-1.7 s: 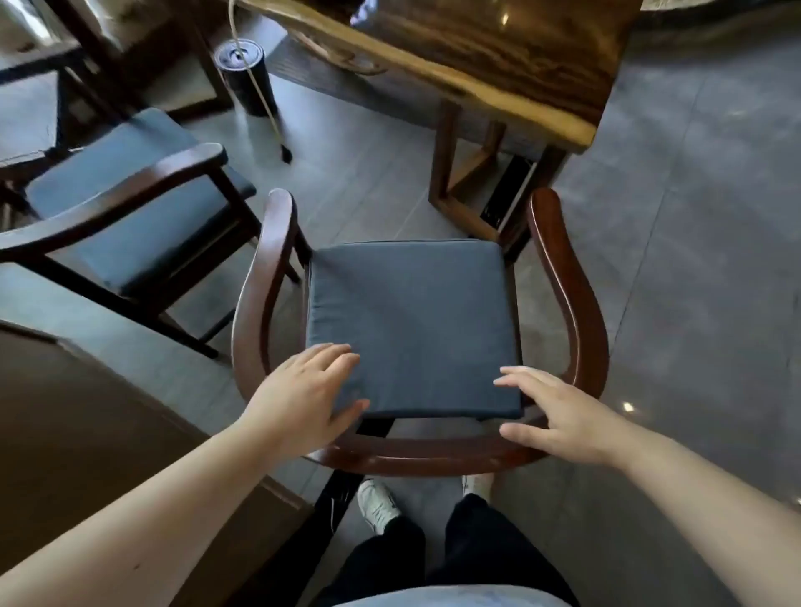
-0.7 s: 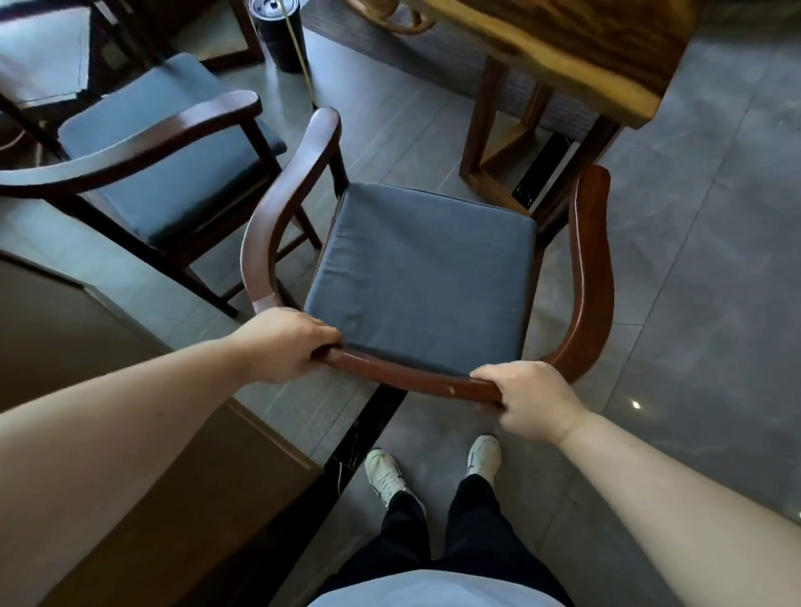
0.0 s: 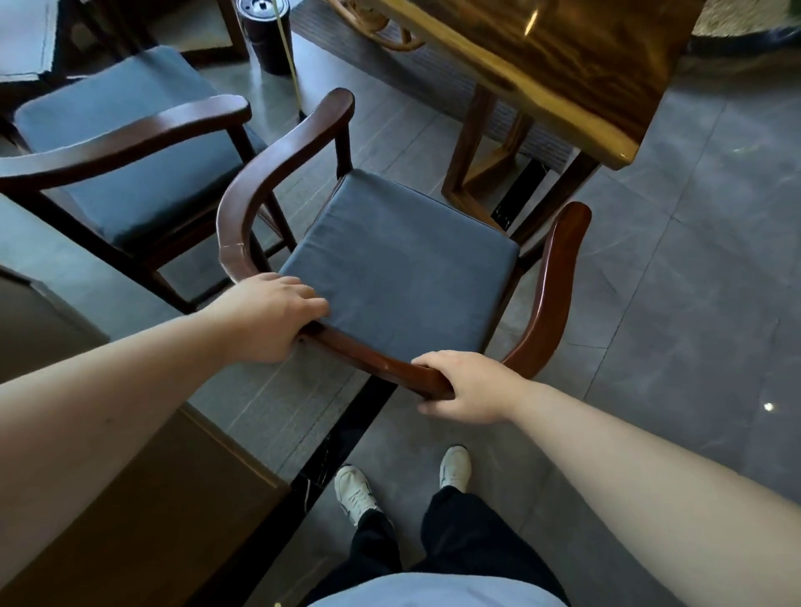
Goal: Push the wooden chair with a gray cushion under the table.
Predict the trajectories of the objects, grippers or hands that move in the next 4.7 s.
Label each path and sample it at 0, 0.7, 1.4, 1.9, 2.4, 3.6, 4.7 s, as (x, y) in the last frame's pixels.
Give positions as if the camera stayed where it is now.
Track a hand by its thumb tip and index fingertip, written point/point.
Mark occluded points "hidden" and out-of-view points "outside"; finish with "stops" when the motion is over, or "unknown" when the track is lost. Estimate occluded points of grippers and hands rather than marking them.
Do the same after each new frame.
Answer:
wooden armchair with gray cushion: (400, 269) (433, 266) (471, 244) (449, 232) (426, 224) (422, 198) (418, 188)
left hand: (293, 334)/(326, 314) (391, 379)/(385, 374) (457, 350)/(454, 342) (397, 327)/(393, 315) (363, 308)/(366, 301) (379, 276)/(387, 263) (347, 249)/(337, 240)
right hand: (417, 406)/(410, 366) (516, 368)/(524, 347) (588, 324)/(585, 301) (509, 309)/(500, 290) (479, 354)/(448, 309) (495, 325)/(494, 307) (435, 305)/(429, 287)

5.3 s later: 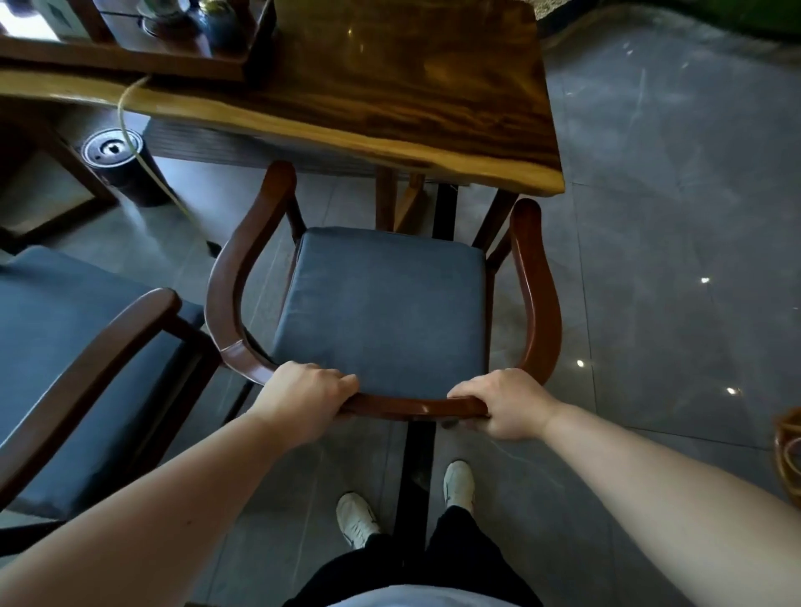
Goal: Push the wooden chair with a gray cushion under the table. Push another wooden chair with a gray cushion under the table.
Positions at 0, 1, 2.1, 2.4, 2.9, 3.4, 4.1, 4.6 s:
wooden armchair with gray cushion: (384, 315) (381, 275) stops
wooden armchair with gray cushion: (81, 375) (81, 375) (81, 375) (81, 375) (81, 375) (55, 374) (83, 358) (85, 339)
left hand: (356, 408)/(344, 394) (281, 455)/(238, 390) outside outside outside outside outside outside
right hand: (461, 420)/(446, 400) (365, 428)/(317, 357) (97, 473)/(17, 430) (52, 472)/outside outside outside (115, 408)/(95, 400) (160, 363)/(143, 352)

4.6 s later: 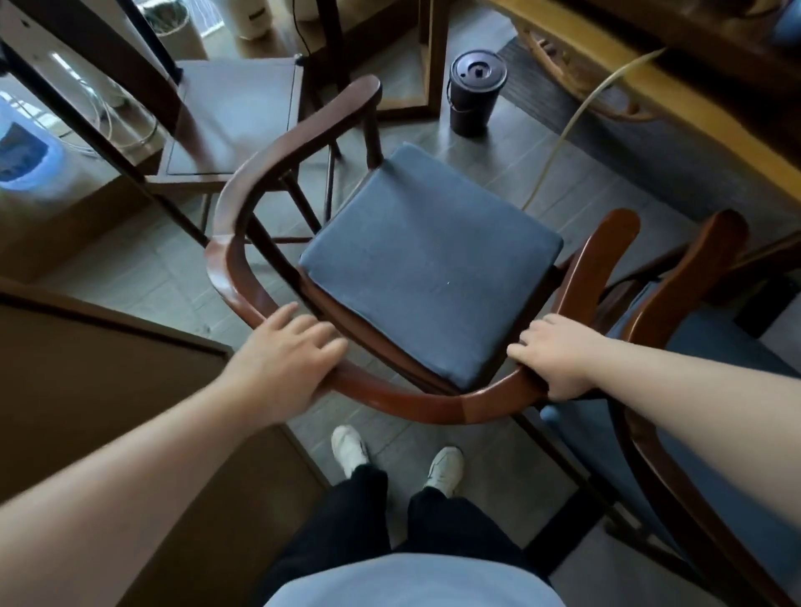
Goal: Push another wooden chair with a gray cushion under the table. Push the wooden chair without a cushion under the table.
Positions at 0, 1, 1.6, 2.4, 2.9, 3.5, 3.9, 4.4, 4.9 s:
wooden armchair with gray cushion: (419, 269) (419, 232) (444, 225) (468, 225) (468, 223) (494, 228) stops
left hand: (332, 390)/(339, 354) (266, 256)/(262, 230) (338, 274)/(325, 249) (356, 260)/(347, 244) (354, 257)/(351, 243) (325, 246)/(340, 205) (228, 193)/(217, 153) (121, 100)/(114, 85) (23, 85)/(3, 51)
right hand: (545, 392)/(524, 361) (384, 356)/(395, 342) (472, 358)/(474, 338) (494, 366)/(490, 348) (495, 364)/(489, 342) (393, 295)/(401, 250) (294, 200)/(296, 135) (222, 110)/(215, 50) (159, 68)/(138, 23)

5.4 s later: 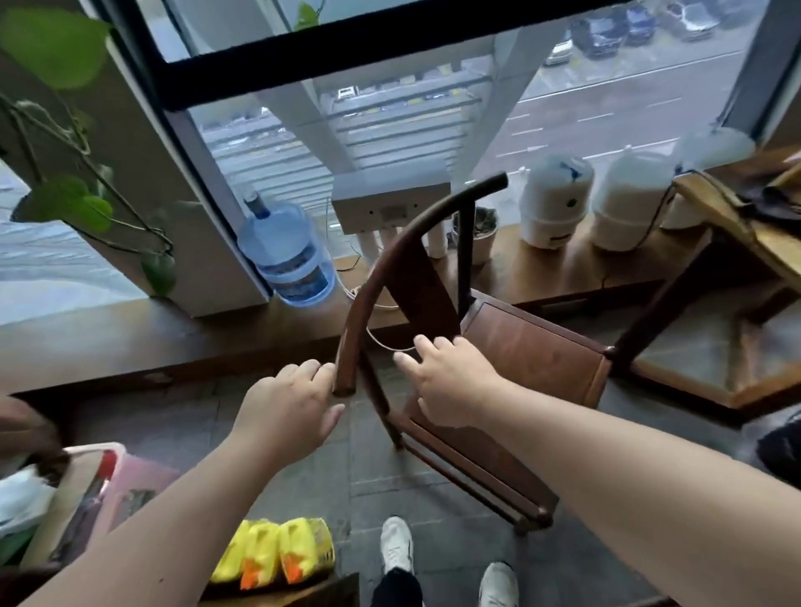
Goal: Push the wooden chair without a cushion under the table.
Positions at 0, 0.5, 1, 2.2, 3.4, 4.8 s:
wooden chair without a cushion: (501, 382) (474, 397) (499, 375) (559, 455) (603, 458) (620, 454)
left hand: (334, 417)/(320, 382) (349, 351)/(334, 337) (355, 352)/(354, 348) (405, 419)/(454, 378) (511, 375)/(522, 383) (522, 405)/(561, 390)
right hand: (417, 394)/(398, 347) (370, 318)/(356, 289) (346, 311)/(391, 284) (441, 533)/(462, 473) (557, 539)/(575, 548) (559, 516)/(619, 521)

